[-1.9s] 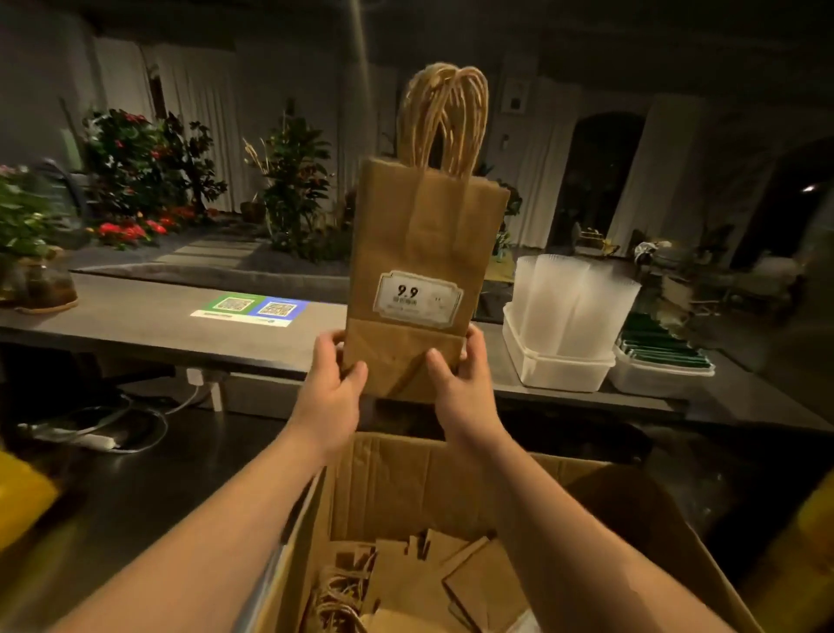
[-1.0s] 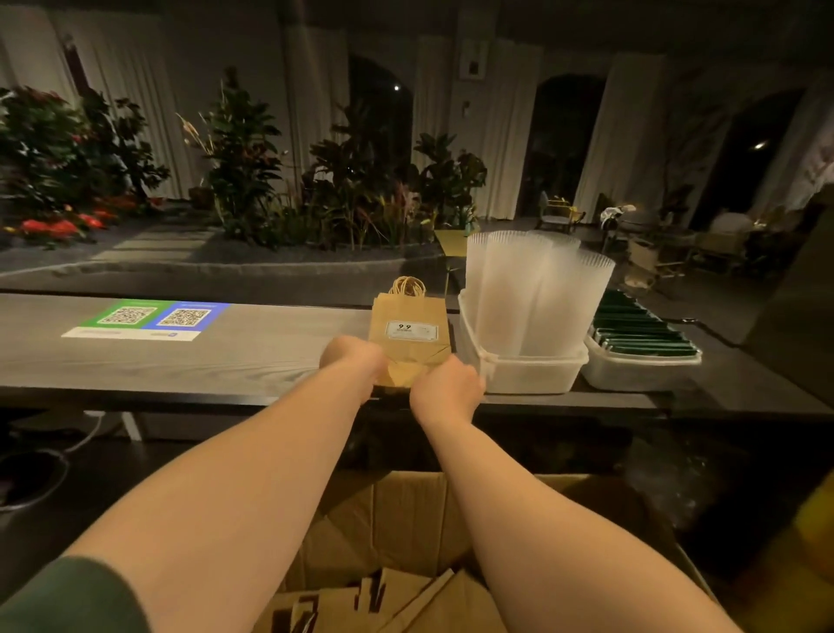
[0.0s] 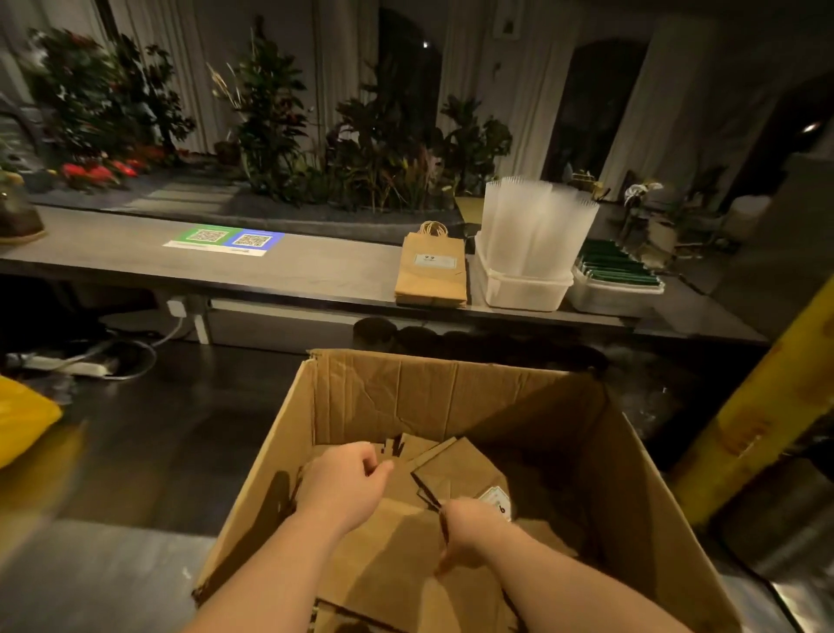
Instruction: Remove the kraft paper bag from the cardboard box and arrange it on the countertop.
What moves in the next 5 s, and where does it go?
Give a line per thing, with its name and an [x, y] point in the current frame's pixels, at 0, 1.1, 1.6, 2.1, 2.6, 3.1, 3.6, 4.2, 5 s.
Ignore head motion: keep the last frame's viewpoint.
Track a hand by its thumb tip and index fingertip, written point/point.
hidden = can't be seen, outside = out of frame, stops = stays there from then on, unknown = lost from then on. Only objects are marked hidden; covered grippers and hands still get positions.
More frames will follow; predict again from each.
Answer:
second stack of narrow kraft paper bags: hidden [385, 429] [372, 459] [377, 476] [372, 459] [368, 472] [374, 467] [328, 426] [325, 429]
narrow kraft paper bag: hidden [457, 482] [467, 424] [378, 476] hidden hidden hidden hidden hidden
narrow kraft paper bag: hidden hidden [479, 514] [467, 498] [458, 487] [479, 424] [377, 468] hidden hidden
narrow kraft paper bag: hidden hidden hidden hidden hidden hidden hidden [400, 529] [453, 485]
left hand: [392, 461]/[380, 480] [362, 435]/[362, 399] [361, 446]/[341, 399] [354, 424]/[366, 417] [347, 436]/[343, 406] [350, 441]/[334, 401] [349, 435]/[348, 414] [310, 419]/[300, 396] [305, 420]/[296, 404]
right hand: [434, 571]/[442, 532] [453, 546]/[473, 476] [481, 412]/[471, 407] [433, 492]/[393, 466] [461, 548]/[480, 482] [488, 404]/[476, 394] [424, 469]/[382, 430] [442, 535]/[432, 507] [439, 499]/[439, 488]

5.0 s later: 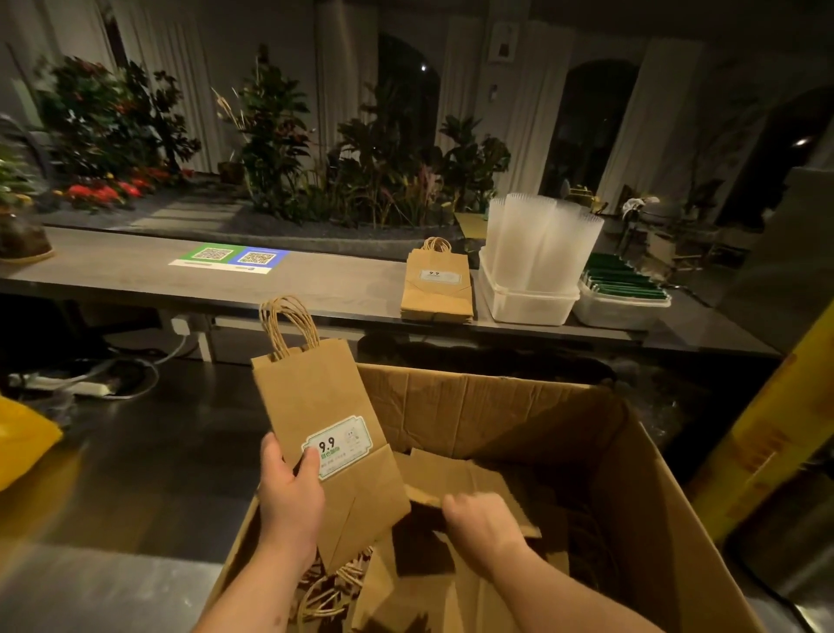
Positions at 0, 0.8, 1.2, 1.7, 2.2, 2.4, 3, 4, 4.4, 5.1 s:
second stack of narrow kraft paper bags: [332, 450] [381, 468] [352, 452] [343, 450] [356, 456] [377, 457] [338, 443] [360, 479] [239, 306] [251, 376]
narrow kraft paper bag: [463, 506] [380, 463] hidden hidden hidden hidden hidden hidden hidden hidden
narrow kraft paper bag: hidden hidden [438, 561] [480, 487] [366, 446] [380, 455] hidden hidden hidden hidden
narrow kraft paper bag: hidden hidden hidden hidden hidden hidden [439, 540] [372, 474] hidden hidden
left hand: [312, 441]/[303, 424] [334, 436]/[348, 424] [331, 443]/[319, 418] [326, 444]/[312, 418] [329, 445]/[324, 410] [338, 435]/[342, 408] [322, 443]/[306, 419] [341, 433]/[349, 424] [249, 345]/[220, 301] [244, 458]/[241, 430]
right hand: [449, 522]/[448, 510] [417, 436]/[413, 435] [438, 539]/[449, 510] [473, 468]/[474, 451] [360, 461]/[363, 421] [361, 468]/[425, 403] [454, 579]/[452, 532] [395, 478]/[401, 450] [316, 370]/[326, 325] [302, 426]/[315, 394]

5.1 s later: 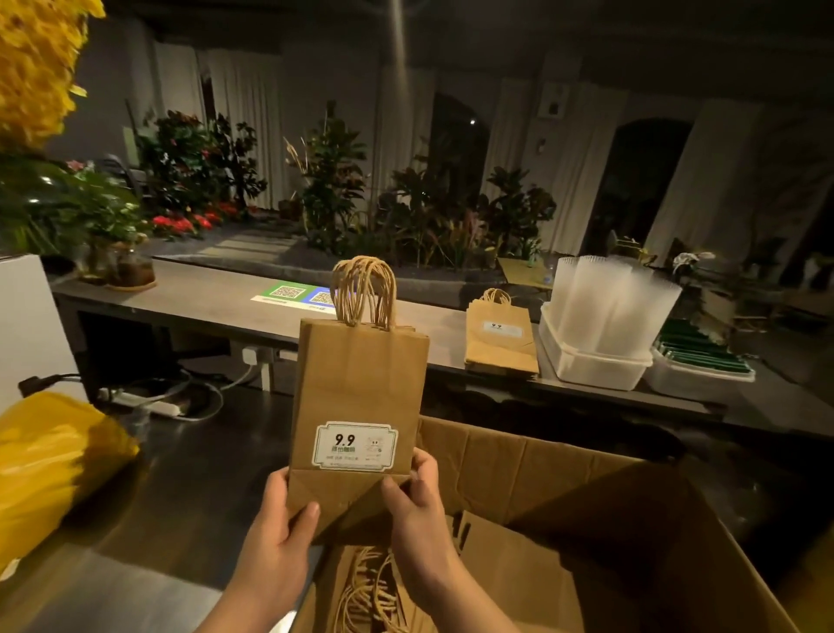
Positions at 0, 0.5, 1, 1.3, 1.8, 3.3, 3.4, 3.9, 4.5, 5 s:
second stack of narrow kraft paper bags: [357, 431] [508, 228] [510, 321] [506, 324] [508, 324] [508, 332] stops
stack of wide kraft paper bags: hidden hidden hidden hidden hidden [496, 514] [471, 506] [436, 518] [431, 534] [470, 560]
wide kraft paper bag: hidden hidden hidden hidden hidden hidden hidden [528, 602] [565, 585] [507, 436]
left hand: [318, 502]/[318, 474] [469, 282]/[460, 268] [486, 341]/[476, 338] [474, 335]/[466, 338] [477, 365]/[470, 344] [504, 523]/[521, 535] [472, 524]/[483, 518] [409, 524]/[403, 499] [407, 540]/[388, 492] [425, 565]/[417, 525]
right hand: [378, 477]/[391, 444] [523, 279]/[536, 261] [508, 350]/[523, 335] [510, 370]/[528, 343] [530, 371]/[532, 354] [475, 574]/[468, 517] [477, 565]/[460, 520] [567, 627]/[578, 567] [615, 535]/[601, 510] [610, 486]/[622, 478]

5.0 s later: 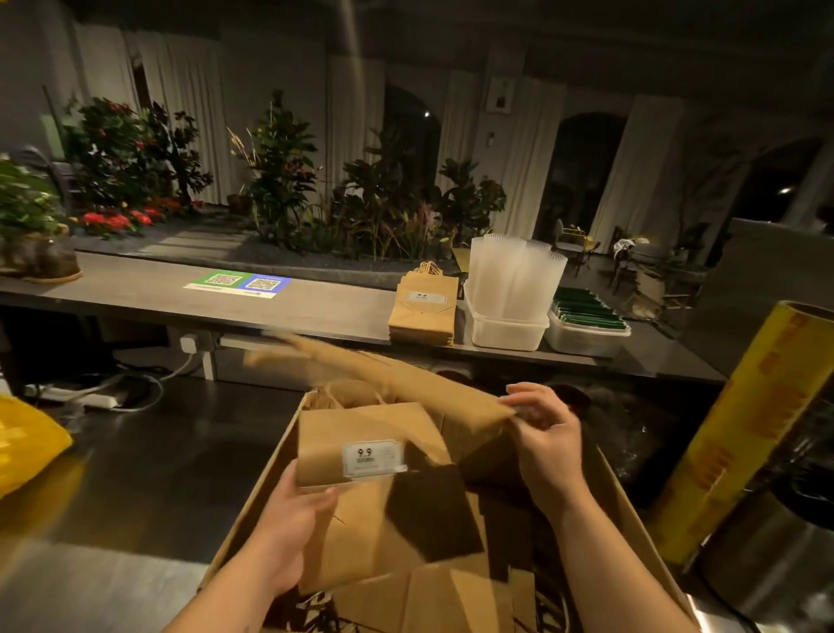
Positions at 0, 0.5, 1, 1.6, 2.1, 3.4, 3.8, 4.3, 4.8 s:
stack of wide kraft paper bags: [380, 489] [361, 434] [346, 456] [350, 467] [397, 481] [324, 424] [326, 426] [337, 444] [347, 413]
wide kraft paper bag: [404, 381] [409, 535] [475, 398] [357, 469] [399, 481] hidden hidden hidden hidden
wide kraft paper bag: hidden hidden hidden hidden hidden [409, 544] [412, 548] [386, 460] [413, 475]
left hand: [341, 496]/[335, 466] [354, 485]/[341, 452] [327, 465]/[318, 435] [346, 471]/[342, 451] [340, 470]/[349, 453] [296, 464]/[275, 441] [301, 460]/[284, 434] [341, 481]/[338, 454] [347, 474]/[348, 443]
right hand: [488, 415]/[491, 404] [465, 487]/[467, 465] [493, 440]/[495, 410] [334, 500]/[329, 466] [437, 483]/[442, 460] [435, 607]/[390, 557] [429, 577]/[425, 567] [338, 525]/[315, 478] [397, 435]/[459, 405]

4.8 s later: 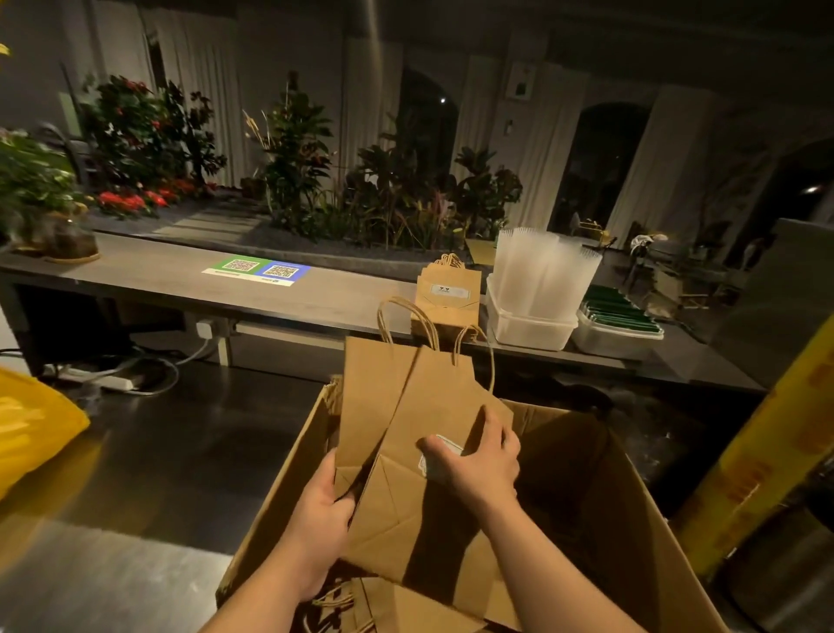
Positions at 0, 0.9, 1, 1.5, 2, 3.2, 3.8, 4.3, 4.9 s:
stack of wide kraft paper bags: [371, 411] [415, 446] [415, 445] [380, 429] [373, 424] [388, 439] [358, 434] [320, 408] [391, 429]
wide kraft paper bag: [437, 476] [417, 446] [415, 445] hidden hidden hidden hidden hidden hidden
wide kraft paper bag: hidden [481, 576] [481, 576] [459, 546] [447, 538] [398, 441] hidden hidden hidden
wide kraft paper bag: hidden hidden hidden hidden hidden [426, 587] [410, 569] [439, 503] [421, 431]
left hand: [371, 475]/[372, 443] [378, 484]/[358, 445] [380, 485]/[354, 440] [355, 471]/[339, 434] [352, 471]/[337, 432] [353, 482]/[351, 447] [330, 456]/[314, 428] [309, 449]/[285, 428] [358, 450]/[336, 423]
right hand: [422, 436]/[484, 405] [457, 421]/[474, 395] [459, 414]/[474, 392] [512, 622]/[491, 536] [511, 604]/[471, 561] [384, 398]/[372, 357] [482, 593]/[427, 551] [475, 515]/[457, 501] [389, 419]/[382, 387]

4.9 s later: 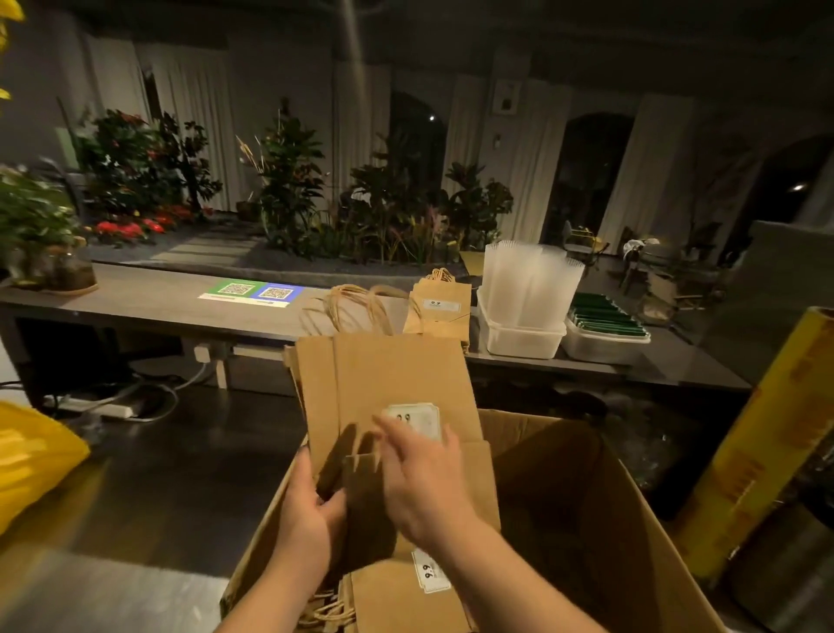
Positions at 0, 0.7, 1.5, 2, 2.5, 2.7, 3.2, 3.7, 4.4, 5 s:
stack of wide kraft paper bags: [384, 444] [387, 478] [299, 396] [311, 388] [371, 386] [346, 404] [347, 410] [307, 394] [375, 433] [338, 414]
wide kraft paper bag: [410, 444] [387, 477] hidden hidden hidden hidden hidden hidden hidden hidden
wide kraft paper bag: [410, 587] [410, 587] [410, 587] [410, 587] [410, 587] [410, 587] [424, 553] [478, 448] [373, 429] hidden
left hand: [353, 466]/[331, 440] [364, 469]/[358, 426] [248, 450]/[229, 420] [266, 452]/[239, 404] [340, 437]/[328, 406] [320, 454]/[308, 425] [325, 456]/[311, 429] [306, 451]/[278, 426] [346, 456]/[338, 431] [317, 462]/[301, 434]
right hand: [381, 433]/[373, 403] [431, 488]/[447, 440] [339, 412]/[359, 382] [357, 401]/[370, 377] [417, 380]/[426, 371] [449, 440]/[452, 427] [459, 557]/[441, 499] [538, 446]/[522, 425] [418, 432]/[431, 412] [415, 534]/[442, 492]

